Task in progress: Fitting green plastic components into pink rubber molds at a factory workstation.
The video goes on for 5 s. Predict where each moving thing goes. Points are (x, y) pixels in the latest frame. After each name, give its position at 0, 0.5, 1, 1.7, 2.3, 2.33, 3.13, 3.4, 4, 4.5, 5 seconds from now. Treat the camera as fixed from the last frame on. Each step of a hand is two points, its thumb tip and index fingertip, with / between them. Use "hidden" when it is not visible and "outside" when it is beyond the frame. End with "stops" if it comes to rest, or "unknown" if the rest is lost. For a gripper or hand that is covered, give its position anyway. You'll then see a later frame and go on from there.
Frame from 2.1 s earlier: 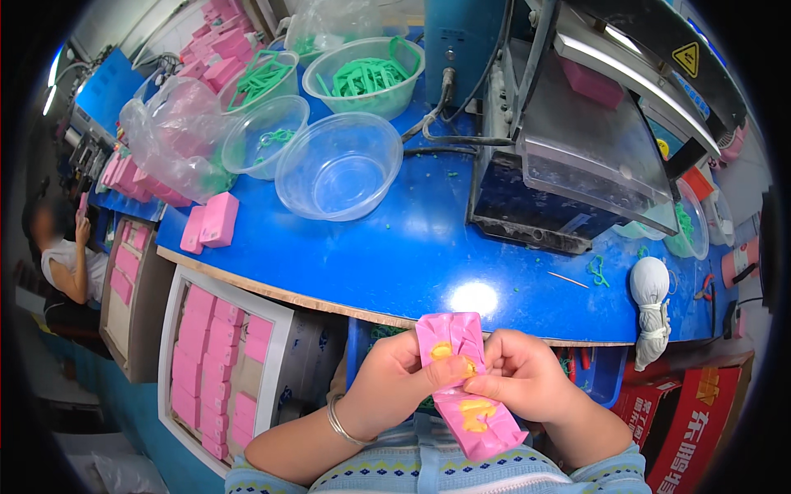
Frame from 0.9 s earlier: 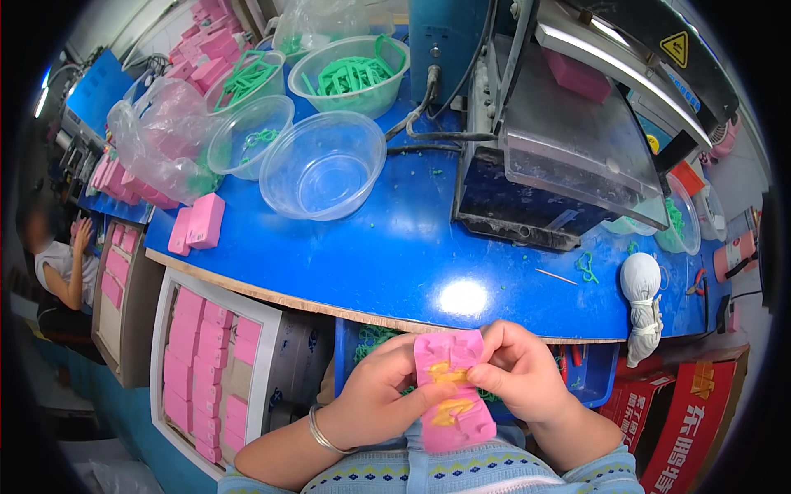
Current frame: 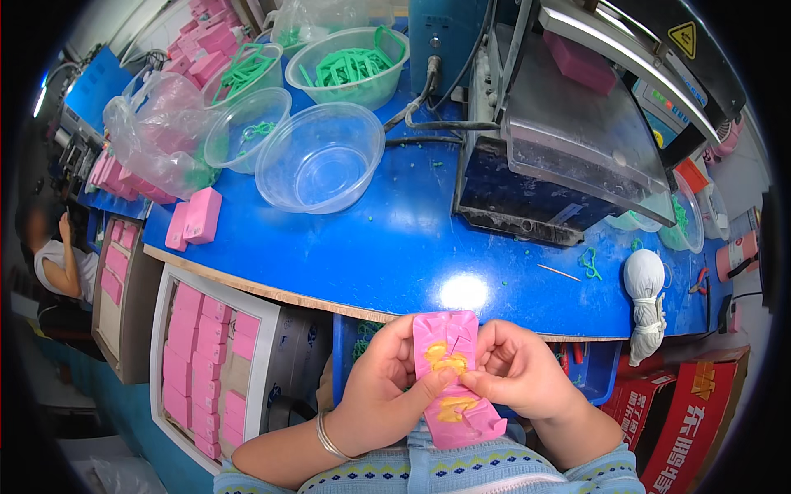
pink rubber mold: (454, 380) (455, 381) (464, 381) (468, 373) (447, 364) (447, 367) (371, 280) (456, 352) (481, 339) (472, 299) (625, 155)
pink rubber mold: (580, 64) (580, 64) (580, 64) (580, 64) (580, 64) (580, 64) (636, 135) (552, 299) (382, 257) (382, 257) (395, 274)
clear plastic plate: (583, 137) (583, 137) (583, 137) (583, 137) (583, 137) (583, 137) (602, 234) (528, 322) (482, 333) (467, 352) (611, 258)
left hand: (451, 370)/(444, 322) (451, 374)/(448, 323) (439, 388)/(455, 345) (437, 390)/(452, 353) (431, 373)/(444, 337) (436, 381)/(446, 340) (399, 323)/(361, 240) (478, 401)/(423, 264) (466, 369)/(486, 346) (452, 361)/(430, 272) (409, 312)/(382, 269)
right hand: (467, 382)/(471, 359) (465, 380)/(471, 359) (478, 374)/(484, 350) (481, 373)/(481, 345) (460, 381)/(457, 345) (457, 383)/(457, 346) (642, 365)/(569, 330) (578, 402)/(527, 352) (503, 396)/(476, 376) (517, 429)/(482, 380) (683, 347)/(621, 270)

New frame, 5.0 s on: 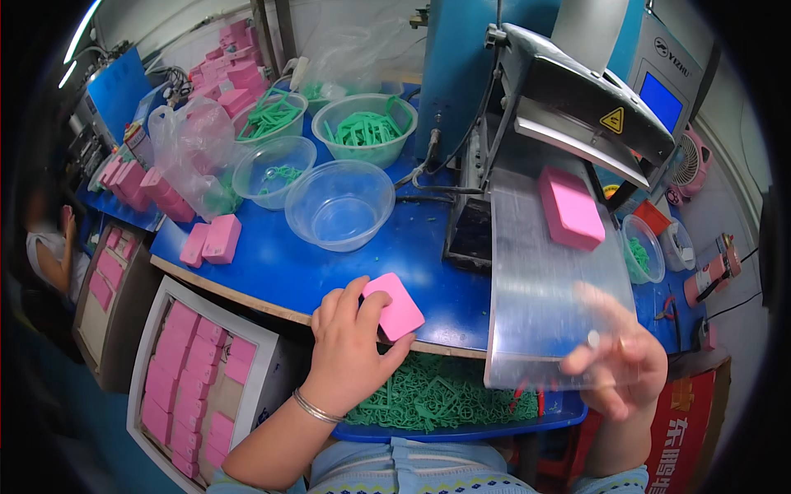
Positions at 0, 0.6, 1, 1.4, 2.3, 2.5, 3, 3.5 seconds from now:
pink rubber mold: (393, 306) (401, 362) (213, 387) (231, 387) stops
pink rubber mold: (222, 426) (222, 426) (223, 425) (223, 424) (442, 368) (441, 363) (401, 355) (408, 398)
clear plastic plate: (559, 278) (534, 208) (561, 202) (562, 198) (545, 207) stops
small green plastic component: hidden hidden hidden hidden hidden hidden (374, 335) (418, 372)
left hand: (403, 339)/(383, 301) (405, 383)/(395, 350) (229, 396)/(200, 372) (230, 415)/(220, 402) (441, 401)/(426, 327) (439, 390)/(432, 332) (340, 341)/(398, 300) (383, 328)/(433, 339)
right hand: (631, 339)/(572, 291) (620, 242)/(591, 246) (620, 237)/(594, 229) (620, 235)/(598, 223) (440, 388)/(442, 382) (458, 370)/(441, 368) (462, 358)/(452, 381) (409, 395)/(410, 341)

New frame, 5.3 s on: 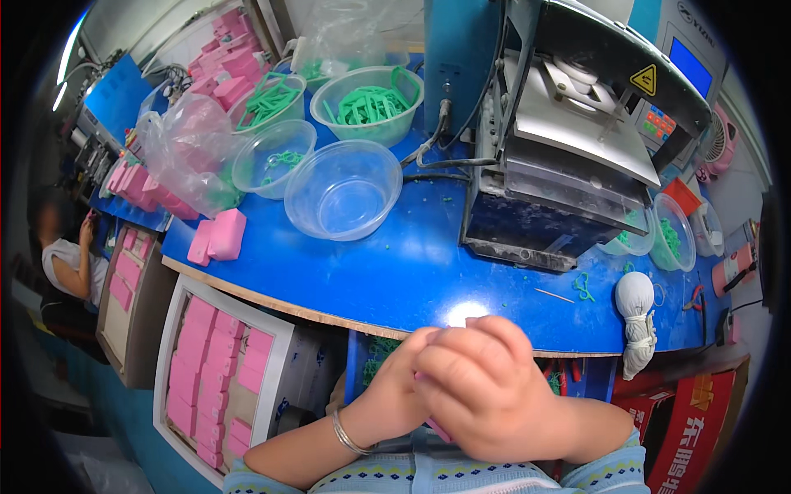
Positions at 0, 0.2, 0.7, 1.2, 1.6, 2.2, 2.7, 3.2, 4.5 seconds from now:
pink rubber mold: (436, 426) (429, 387) (432, 396) (407, 325) (408, 313) (408, 313) (408, 313) (414, 313) (436, 386)
small green plastic component: hidden (433, 368) (438, 387) (496, 362) (465, 367) (452, 378) (458, 367) (554, 346) hidden
left hand: (464, 385)/(457, 339) (397, 343)/(453, 343) (378, 332)/(460, 339) (393, 330)/(395, 283) (468, 412)/(459, 348) (455, 389)/(455, 371) (449, 384)/(455, 360) (437, 358)/(412, 305) (397, 341)/(445, 337)
right hand: (438, 406)/(428, 384) (464, 362)/(474, 333) (460, 395)/(461, 382) (527, 352)/(523, 344) (485, 378)/(486, 365) (468, 380)/(481, 358) (464, 387)/(480, 369) (545, 357)/(560, 353) (456, 367)/(459, 356)

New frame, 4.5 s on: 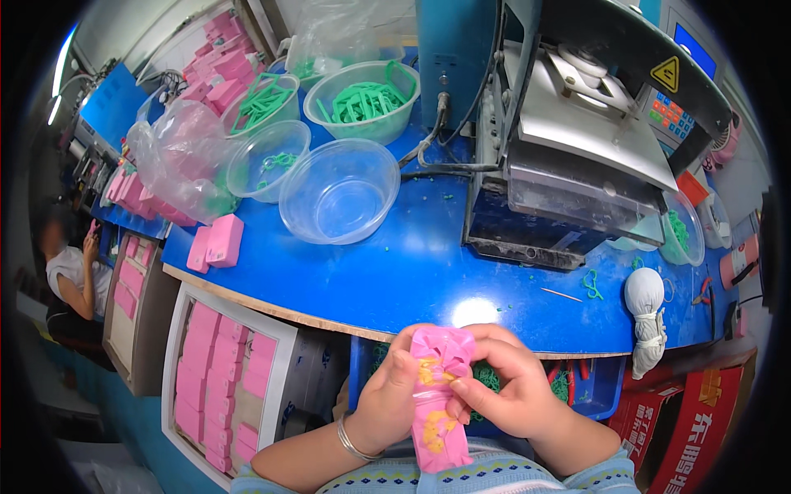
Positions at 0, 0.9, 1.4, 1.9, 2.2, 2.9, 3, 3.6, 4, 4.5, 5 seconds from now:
pink rubber mold: (439, 395) (458, 405) (458, 404) (459, 401) (459, 397) (462, 385) (463, 382) (464, 380) (456, 363) (466, 372) (423, 311)
left hand: (396, 351)/(448, 343) (440, 387)/(441, 362) (443, 386)/(448, 363) (461, 384)/(461, 350) (453, 368)/(465, 353) (461, 372)/(461, 343) (461, 373)/(463, 343) (448, 375)/(452, 351) (446, 373)/(445, 337) (453, 385)/(454, 368) (422, 315)/(398, 276)
right hand: (460, 375)/(463, 364) (460, 390)/(469, 374) (460, 395)/(471, 377) (467, 402)/(471, 369) (468, 394)/(472, 366) (474, 375)/(471, 358) (471, 373)/(470, 358) (475, 377)/(474, 360) (467, 381)/(470, 345) (472, 393)/(484, 364) (579, 270)/(533, 265)

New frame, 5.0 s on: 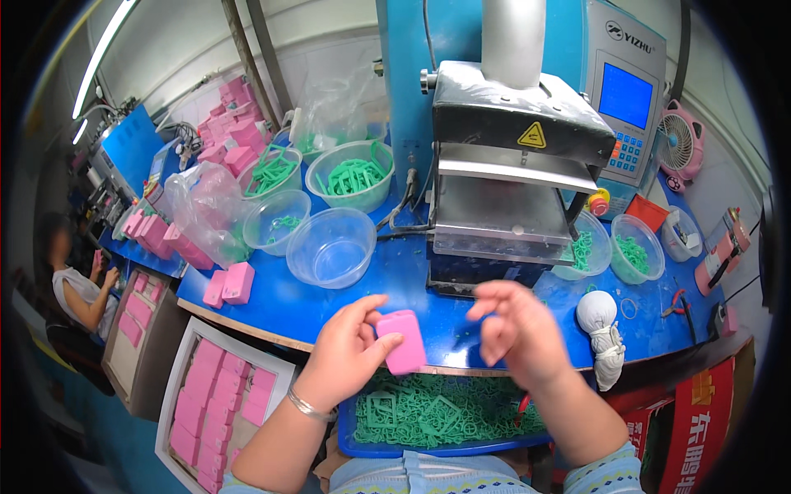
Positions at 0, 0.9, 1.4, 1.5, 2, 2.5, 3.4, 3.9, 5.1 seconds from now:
pink rubber mold: (506, 170) (506, 170) (506, 170) (506, 170) (379, 336) (378, 337) (248, 430) stops
pink rubber mold: (400, 342) (408, 344) (447, 374) (447, 379) (524, 263) (506, 173) hidden hidden hidden
pink rubber mold: (242, 462) (242, 462) (242, 462) (242, 462) (242, 462) (242, 462) (242, 462) (242, 465) (422, 370)
clear plastic plate: (502, 225) (464, 361) (464, 391) (464, 397) (497, 332) (498, 223) (540, 219) (519, 224) (498, 228)
left hand: (398, 342)/(380, 313) (417, 374)/(400, 309) (436, 396)/(461, 386) (443, 408)/(456, 394) (400, 357)/(379, 321) (400, 358)/(379, 323) (262, 442)/(247, 429) (253, 469)/(234, 455) (417, 399)/(415, 352)
right hand: (512, 294)/(479, 296) (491, 425)/(469, 382) (467, 445)/(444, 427) (465, 444)/(445, 431) (579, 410)/(532, 353) (582, 257)/(550, 247) (614, 243)/(591, 242) (596, 243)/(579, 252) (464, 354)/(436, 369)

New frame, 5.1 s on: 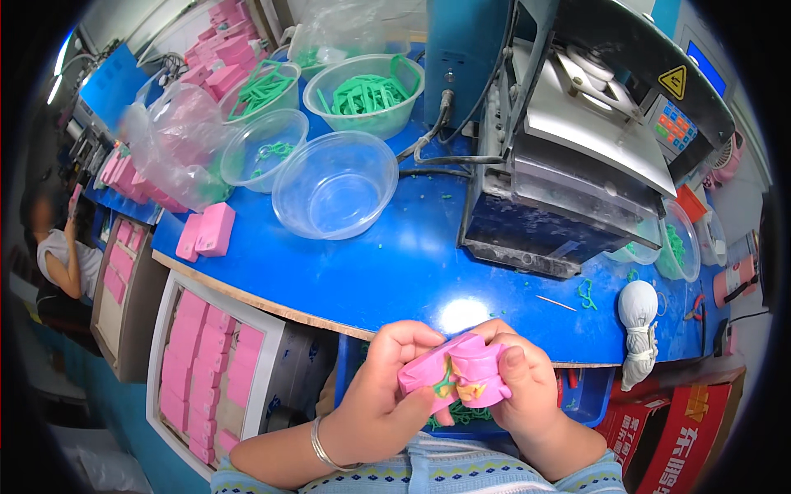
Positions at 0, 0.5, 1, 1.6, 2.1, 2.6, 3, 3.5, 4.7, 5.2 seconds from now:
pink rubber mold: (455, 374) (381, 370) (419, 421) (417, 412) (422, 412) (434, 384) (432, 410) (417, 396) (403, 291) (403, 291)
small green plastic component: (444, 382) (366, 332) (432, 379) (431, 392) (429, 391) (460, 389) (442, 390) (468, 403) (457, 378) (450, 374)
left hand: (439, 401)/(438, 335) (297, 295)/(393, 302) (397, 339)/(451, 348) (394, 337)/(448, 353) (388, 332)/(455, 336) (463, 429)/(459, 349) (395, 359)/(462, 354) (362, 343)/(442, 342) (443, 388)/(440, 380) (442, 385)/(443, 361)
right hand: (505, 351)/(463, 360) (440, 421)/(447, 440) (419, 405)/(431, 350) (458, 406)/(461, 376) (469, 386)/(479, 352) (432, 429)/(432, 413) (449, 401)/(455, 367) (490, 400)/(494, 389) (468, 370)/(471, 346) (465, 381)/(471, 365)

